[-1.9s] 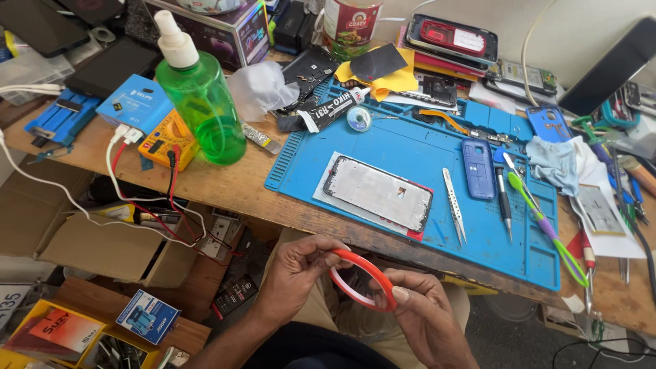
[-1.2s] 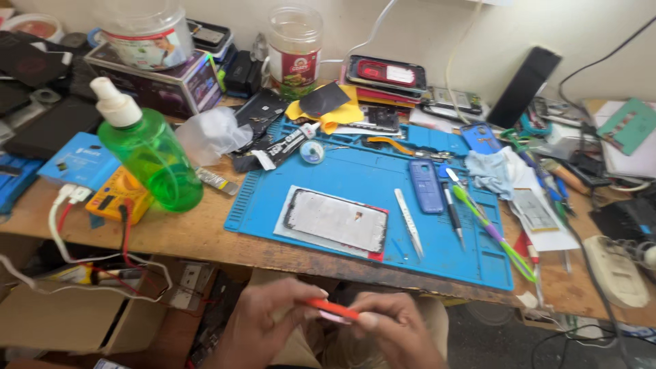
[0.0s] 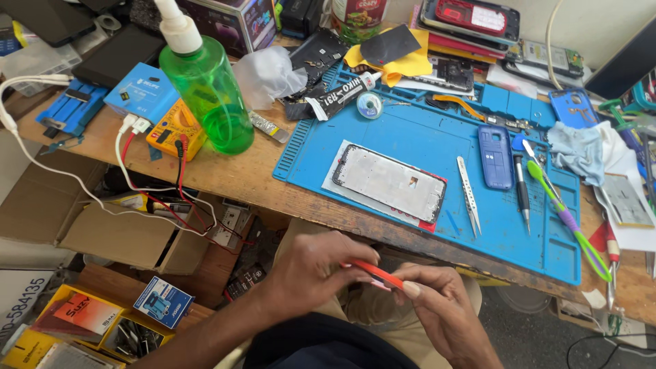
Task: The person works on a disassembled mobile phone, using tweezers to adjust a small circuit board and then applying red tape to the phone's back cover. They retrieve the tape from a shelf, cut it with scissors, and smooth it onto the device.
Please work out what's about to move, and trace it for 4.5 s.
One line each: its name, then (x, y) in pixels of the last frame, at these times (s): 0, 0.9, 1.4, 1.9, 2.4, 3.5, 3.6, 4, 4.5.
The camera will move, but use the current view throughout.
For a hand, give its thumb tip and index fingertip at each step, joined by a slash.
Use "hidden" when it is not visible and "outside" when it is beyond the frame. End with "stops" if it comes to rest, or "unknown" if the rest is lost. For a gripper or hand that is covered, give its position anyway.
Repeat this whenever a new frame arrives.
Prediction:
red tape roll: (373, 275) (361, 290) (356, 305) (367, 319) (368, 290) (361, 314) (363, 314) (364, 318) (358, 280)
left hand: (361, 272)/(368, 253) (357, 262)/(365, 259) (359, 264)/(372, 270) (369, 273)/(374, 288) (370, 283)/(372, 278) (368, 273)/(374, 280) (369, 272)/(375, 281) (359, 276)/(395, 282) (357, 288)/(376, 276)
right hand: (410, 288)/(392, 283) (392, 284)/(385, 256) (395, 275)/(390, 266) (395, 271)/(387, 265) (421, 279)/(415, 269) (403, 280)/(401, 262) (401, 276)/(399, 260) (394, 277)/(388, 262) (396, 264)/(392, 254)

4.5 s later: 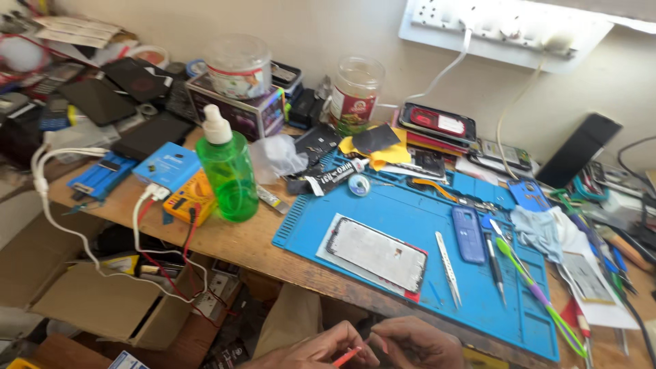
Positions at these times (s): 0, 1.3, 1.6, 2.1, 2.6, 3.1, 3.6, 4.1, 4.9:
left hand: (345, 366)/(364, 354) (334, 215)/(333, 217) (338, 217)/(335, 215) (331, 221)/(335, 220) (336, 217)/(337, 217) (342, 219)/(337, 216) (335, 219)/(332, 216) stops
right hand: (385, 341)/(380, 329) (428, 256)/(432, 245) (426, 256)/(430, 245) (424, 263)/(423, 255) (434, 264)/(436, 256) (430, 268)/(430, 258) (429, 276)/(423, 261) (427, 278)/(421, 263) (423, 278)/(420, 264)

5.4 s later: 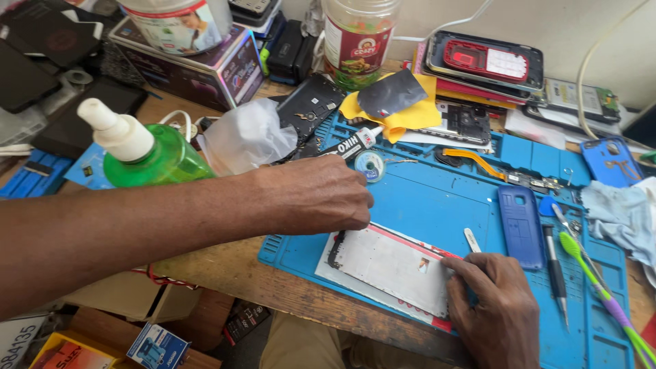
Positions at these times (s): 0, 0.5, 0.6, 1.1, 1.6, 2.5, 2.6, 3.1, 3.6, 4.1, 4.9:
red tape roll: hidden hidden hidden hidden (271, 189) (275, 190) (278, 190) (288, 183) (292, 199) (296, 211) (288, 214)
left hand: (346, 219)/(337, 214) (342, 221)/(333, 215) (339, 221)/(331, 217) (338, 231)/(326, 222) (340, 268)/(332, 232) (341, 266)/(337, 234) (344, 265)/(336, 235) (349, 257)/(346, 227) (341, 202)/(345, 200) (312, 209)/(313, 211) (311, 217)/(315, 212)
right hand: (455, 277)/(449, 260) (454, 277)/(450, 262) (454, 276)/(449, 262) (452, 276)/(447, 261) (455, 275)/(448, 260) (462, 291)/(454, 265) (458, 299)/(446, 265) (401, 268)/(377, 227) (387, 263)/(359, 212) (361, 297)/(349, 229) (655, 276)/outside

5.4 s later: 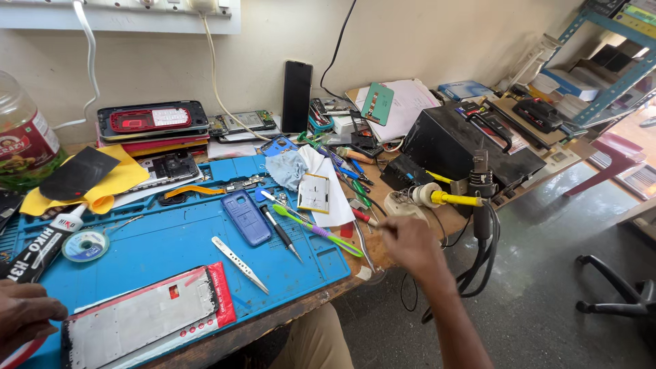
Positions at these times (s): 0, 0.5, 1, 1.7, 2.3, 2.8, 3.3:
red tape roll: (20, 352) (31, 343) (40, 335) (27, 349) (41, 344) hidden hidden
metal scissors: (377, 223) (363, 232) (362, 223) (376, 212) hidden hidden hidden
left hand: (68, 333)/(77, 319) (67, 335)/(76, 321) (60, 333)/(66, 324) (56, 330)/(64, 323) (45, 327)/(45, 327) (47, 321)/(50, 326) (23, 337)/(30, 330)
right hand: (388, 232)/(385, 225) (373, 243)/(369, 235) (372, 244)/(370, 231) (393, 207)/(395, 195) unknown

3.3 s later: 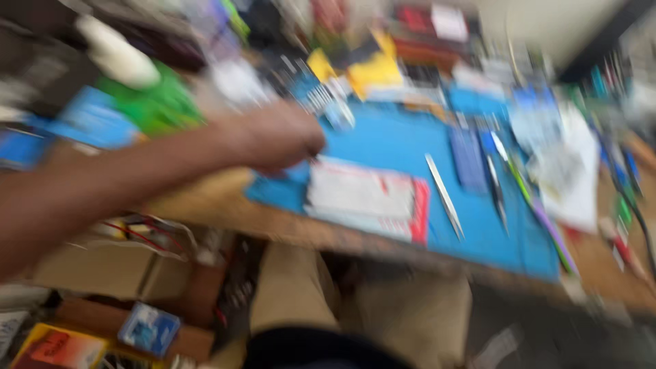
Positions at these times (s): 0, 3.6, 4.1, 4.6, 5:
metal scissors: hidden (408, 268) (358, 238) (354, 234) (354, 233)
left hand: (299, 157)/(302, 155) (321, 180)/(339, 183) (321, 177)/(333, 183) stops
right hand: (453, 325)/(456, 318) (397, 314)/(421, 295) (356, 288)/(404, 276) (353, 281)/(399, 265) (357, 280)/(399, 267)

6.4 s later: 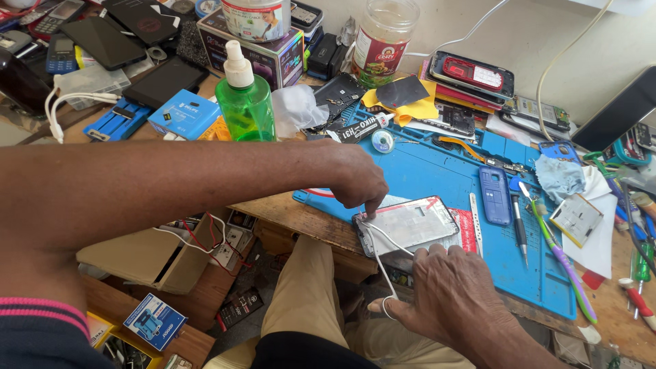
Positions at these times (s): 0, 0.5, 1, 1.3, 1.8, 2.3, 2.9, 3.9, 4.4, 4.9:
red tape roll: (322, 191) (326, 191) (327, 191) (327, 191) (328, 191) (328, 191) (329, 192) (318, 188) (345, 216) (375, 216)
metal scissors: (384, 256) (385, 255) (390, 267) (385, 258) (384, 256) (383, 255) (384, 253) (504, 218) (505, 184) (480, 192)
left hand: (352, 195)/(370, 217) (345, 202)/(372, 219) (343, 201)/(372, 217) (341, 204)/(371, 220) (341, 204)/(372, 219) (337, 204)/(371, 220) (337, 206)/(371, 218) (366, 196)/(400, 171) (358, 220)/(382, 179) (370, 230)/(393, 200)
right hand: (376, 306)/(435, 276) (376, 302)/(436, 285) (385, 317)/(443, 296) (381, 307)/(438, 293) (382, 303)/(432, 287) (384, 304)/(434, 291) (379, 300)/(426, 280) (461, 251)/(481, 242) (431, 220)/(439, 216) (421, 221)/(426, 219)

